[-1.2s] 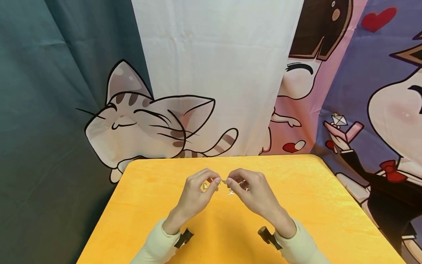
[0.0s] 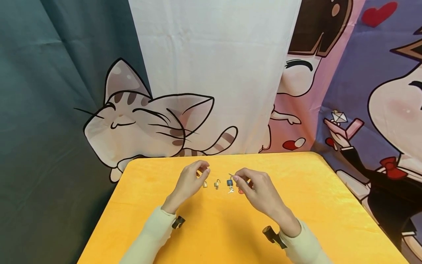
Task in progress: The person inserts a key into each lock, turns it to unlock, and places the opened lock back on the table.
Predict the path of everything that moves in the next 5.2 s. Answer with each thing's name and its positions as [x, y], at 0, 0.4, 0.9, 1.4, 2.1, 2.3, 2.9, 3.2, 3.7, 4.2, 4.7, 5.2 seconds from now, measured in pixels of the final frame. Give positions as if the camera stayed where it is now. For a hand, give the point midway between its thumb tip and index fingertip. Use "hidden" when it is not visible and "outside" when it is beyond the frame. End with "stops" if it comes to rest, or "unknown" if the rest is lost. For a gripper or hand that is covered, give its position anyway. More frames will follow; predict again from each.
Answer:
small brass padlock: [205, 184] [205, 184] [205, 184] [205, 184] [207, 184] [206, 182] [206, 174] [208, 168] [210, 161] [210, 161] [212, 162] [214, 166]
small metal key: [231, 175] [233, 176] [231, 179] [230, 180] [231, 180] [231, 180] [232, 178] [233, 177] [233, 176] [232, 175] [228, 173] [223, 174]
left hand: [209, 169] [206, 173] [204, 185] [204, 186] [204, 185] [205, 184] [206, 176] [208, 170] [210, 163] [213, 161] [214, 163] [214, 166]

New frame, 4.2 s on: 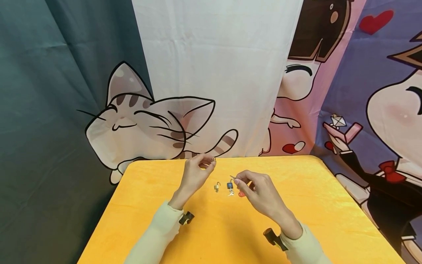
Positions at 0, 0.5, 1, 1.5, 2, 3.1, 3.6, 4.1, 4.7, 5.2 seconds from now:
small brass padlock: [212, 162] [214, 164] [216, 168] [218, 170] [219, 172] [221, 174] stops
small metal key: [233, 177] [229, 175] [224, 176] [223, 176] stops
left hand: [214, 163] [215, 164] [215, 168] [217, 171] [217, 174] [221, 177] stops
right hand: [233, 183] [231, 181] [225, 182] [225, 182] [225, 182] [223, 184] stops

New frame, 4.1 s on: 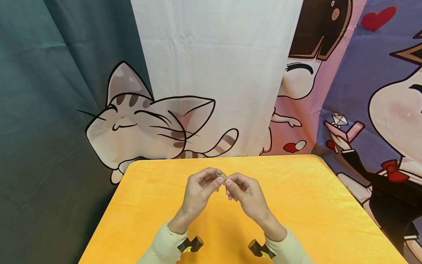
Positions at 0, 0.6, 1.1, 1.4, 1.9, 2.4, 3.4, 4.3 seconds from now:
small brass padlock: [222, 175] [221, 175] [221, 175] [221, 175] [220, 176] [223, 177] [223, 180] [221, 184]
right hand: [225, 186] [224, 185] [223, 185] [224, 184] [233, 177] [226, 179] [226, 182] [229, 186]

